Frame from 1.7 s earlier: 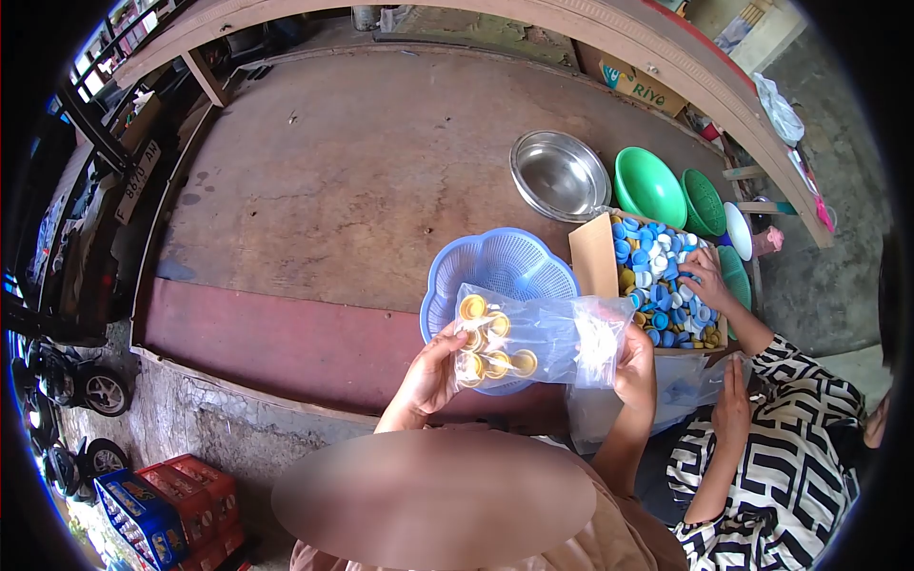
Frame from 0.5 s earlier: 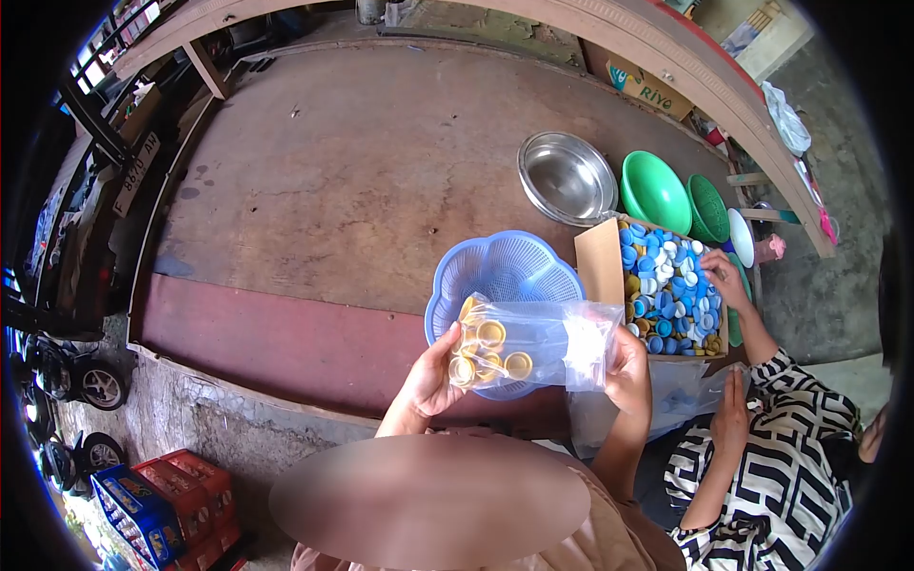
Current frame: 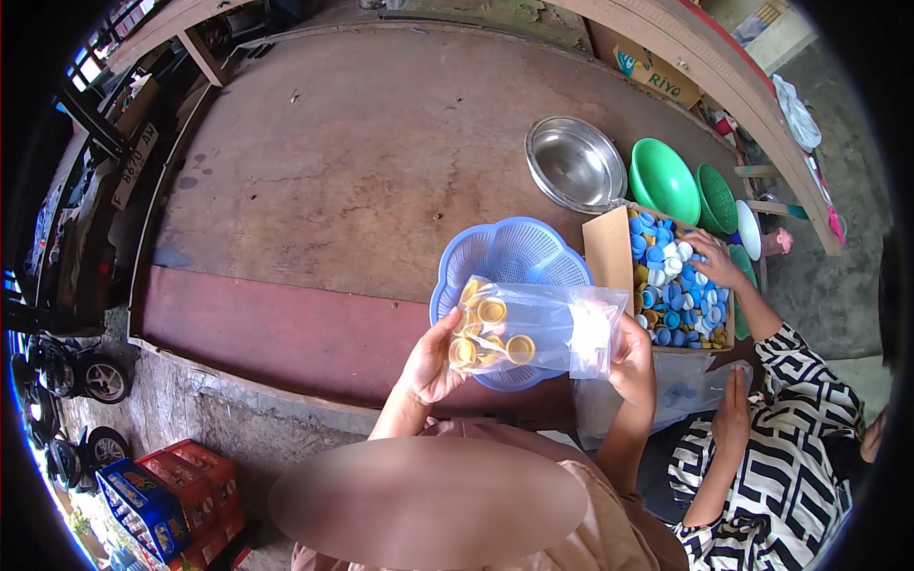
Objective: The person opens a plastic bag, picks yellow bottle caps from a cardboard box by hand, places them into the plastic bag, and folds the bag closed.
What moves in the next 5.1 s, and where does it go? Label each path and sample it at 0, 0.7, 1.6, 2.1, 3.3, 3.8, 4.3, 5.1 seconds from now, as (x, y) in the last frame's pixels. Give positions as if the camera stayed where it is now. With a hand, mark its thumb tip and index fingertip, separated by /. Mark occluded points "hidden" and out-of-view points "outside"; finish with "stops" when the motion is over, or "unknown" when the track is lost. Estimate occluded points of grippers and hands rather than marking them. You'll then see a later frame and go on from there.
clear plastic bag: (536, 330) (541, 361) (520, 354) (528, 350) (531, 352) (528, 348) (539, 354) (530, 360)
left hand: (450, 312)/(486, 301) (482, 344)/(485, 316) (477, 344)/(502, 343) (484, 340)/(502, 343) (493, 339)/(509, 340) (488, 339)/(503, 342) (500, 343)/(512, 343) (477, 351)/(494, 345)
right hand: (583, 357)/(590, 305) (590, 390)/(596, 344) (660, 330)/(662, 322) (653, 317)/(667, 302) (592, 378)/(598, 348) (660, 319)/(663, 315) (643, 369)/(647, 357) (655, 304)/(664, 293)

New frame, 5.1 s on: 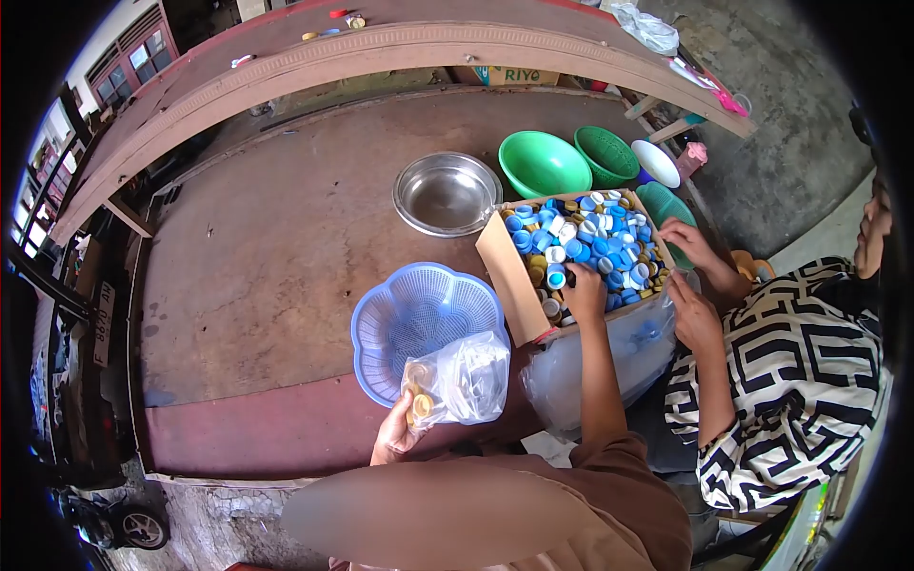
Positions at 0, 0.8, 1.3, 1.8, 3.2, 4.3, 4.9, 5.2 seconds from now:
clear plastic bag: (457, 381) (452, 384) (450, 378) (445, 376) (452, 379) (448, 373) (455, 373) (447, 356)
left hand: (403, 391)/(422, 381) (399, 390)/(427, 385) (400, 388)/(426, 382) (397, 388)/(423, 380) (399, 390)/(425, 386) (396, 386)/(421, 380) (407, 387)/(430, 379) (408, 381)/(402, 353)
right hand: (565, 281)/(569, 267) (467, 403)/(472, 360) (564, 283)/(567, 277) (582, 285)/(582, 281) (516, 357)/(521, 351) (549, 290)/(552, 286) (568, 277)/(568, 275) (564, 284)/(568, 283)

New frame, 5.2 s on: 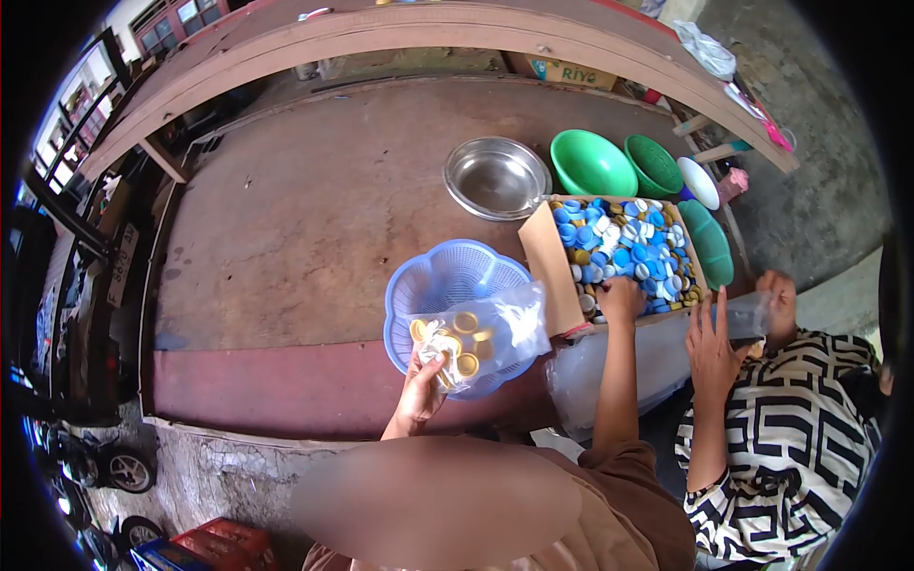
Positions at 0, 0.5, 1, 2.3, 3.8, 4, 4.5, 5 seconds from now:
clear plastic bag: (480, 340) (479, 334) (490, 346) (458, 356) (470, 354) (464, 350) (456, 350) (483, 360)
yellow bottle cap: hidden hidden hidden hidden hidden hidden (606, 286) (531, 335)
left hand: (438, 359)/(434, 329) (422, 352)/(443, 334) (447, 357)/(452, 327) (418, 349)/(453, 342) (427, 350)/(463, 347) (426, 346)/(460, 345) (421, 349)/(451, 344) (436, 352)/(467, 346)
right hand: (601, 287)/(605, 287) (614, 285)/(612, 282) (533, 322)/(530, 306) (613, 293)/(614, 289) (574, 291)/(578, 272) (611, 285)/(612, 281) (607, 282)/(611, 279) (542, 327)/(553, 323)

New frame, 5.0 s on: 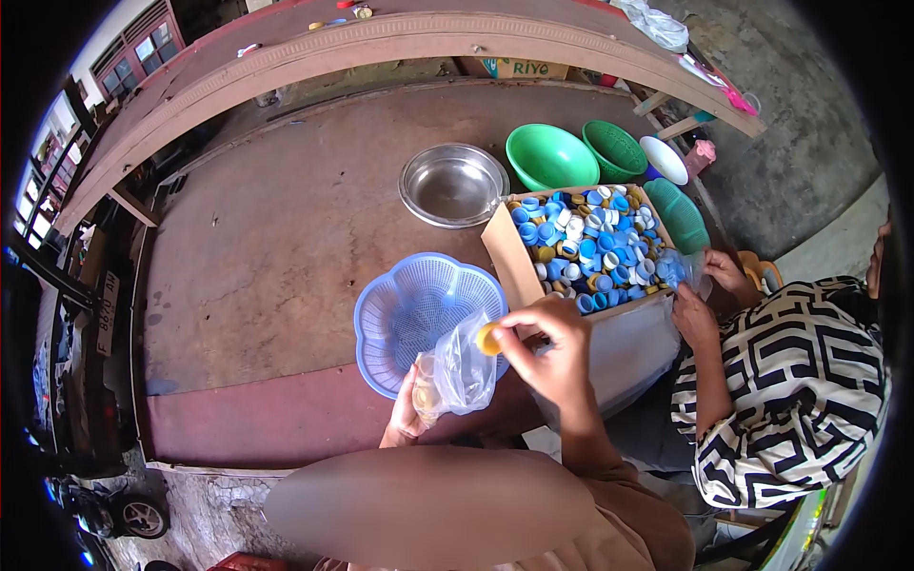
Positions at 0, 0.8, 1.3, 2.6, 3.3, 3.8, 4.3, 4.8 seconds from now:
clear plastic bag: (457, 368) (453, 367) (433, 376) (427, 372) (471, 384) (497, 378) (491, 366) (465, 375)
yellow bottle cap: (488, 340) (532, 351) hidden hidden hidden hidden hidden hidden
left hand: (409, 366)/(439, 356) (407, 364)/(439, 356) (397, 387)/(427, 380) (394, 385)/(419, 376) (421, 375)/(447, 362) (451, 401)/(438, 347) (443, 407)/(423, 351) (405, 393)/(428, 369)
right hand: (499, 330)/(509, 325) (522, 358)/(518, 334) (609, 266)/(623, 248) (590, 291)/(591, 289) (508, 353)/(498, 339) (541, 363)/(531, 332) (600, 295)/(602, 292) (598, 293)/(600, 291)

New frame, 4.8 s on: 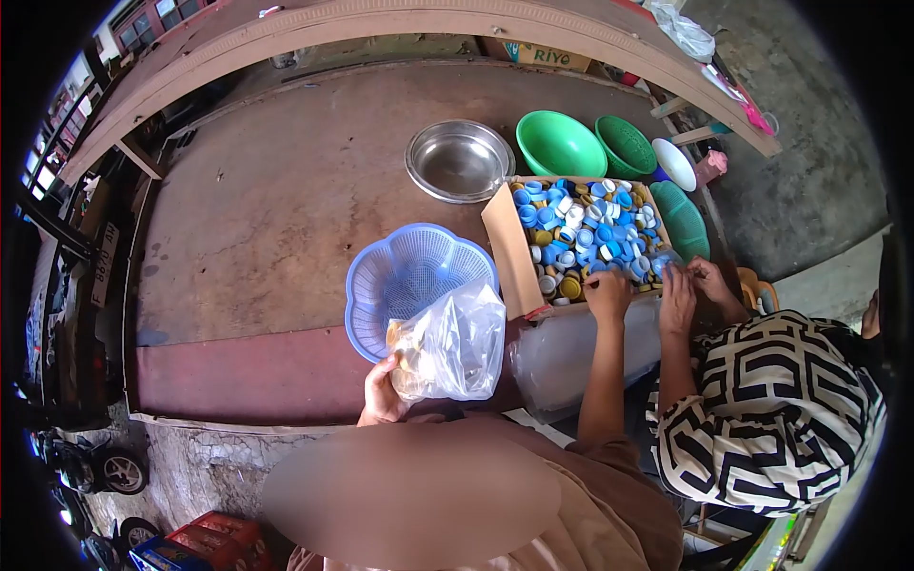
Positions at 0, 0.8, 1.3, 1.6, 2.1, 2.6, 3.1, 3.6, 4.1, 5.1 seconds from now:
clear plastic bag: (448, 347) (466, 353) (434, 338) (436, 339) (438, 339) (458, 359) (505, 359) (534, 335) (489, 341) (452, 351)
yellow bottle cap: hidden hidden hidden hidden (594, 281) (490, 336) hidden hidden hidden hidden
left hand: (388, 358)/(413, 338) (414, 351)/(431, 337) (384, 344)/(413, 335) (381, 346)/(411, 336) (388, 351)/(414, 337) (407, 367)/(428, 349) (401, 360)/(383, 325) outside outside (442, 366)/(440, 352)
right hand: (590, 284)/(592, 282) (501, 331)/(497, 317) (595, 289)/(602, 286) (595, 287)/(601, 289) (601, 273)/(597, 283) (507, 341)/(505, 329) (532, 353)/(525, 320) (548, 318)/(548, 305) (504, 338)/(499, 317) (470, 330)/(475, 321)

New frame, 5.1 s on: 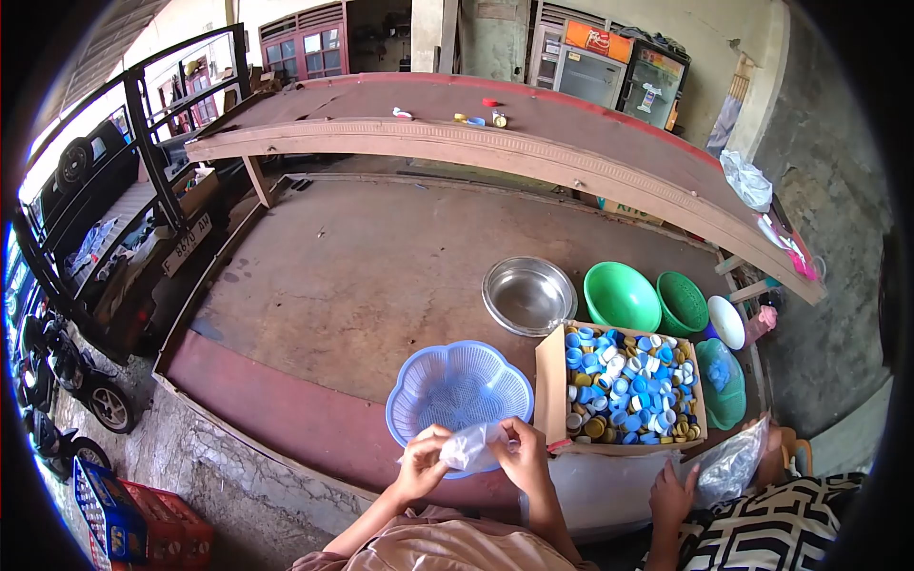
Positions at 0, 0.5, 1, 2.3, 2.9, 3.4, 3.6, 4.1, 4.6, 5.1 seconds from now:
clear plastic bag: (470, 450) (478, 456) (472, 448) (462, 466) (487, 492) (482, 493) (476, 484) (466, 447) (464, 447) (476, 464)
left hand: (457, 458)/(459, 446) (477, 464)/(467, 432) (442, 433)/(442, 431) (423, 461)/(424, 453) (415, 488)/(420, 474) (412, 488)/(411, 472) (411, 488)/(411, 471) (404, 461)/(401, 449) (400, 462)/(396, 446) (411, 471)/(407, 454)
right hand: (492, 438)/(498, 432) (495, 445)/(501, 435) (500, 445)/(510, 442) (498, 475)/(495, 472) (552, 464)/(571, 451) (538, 470)/(537, 454) (554, 448)/(549, 430) (532, 471)/(528, 444) (543, 462)/(543, 455) (562, 459)/(567, 453)

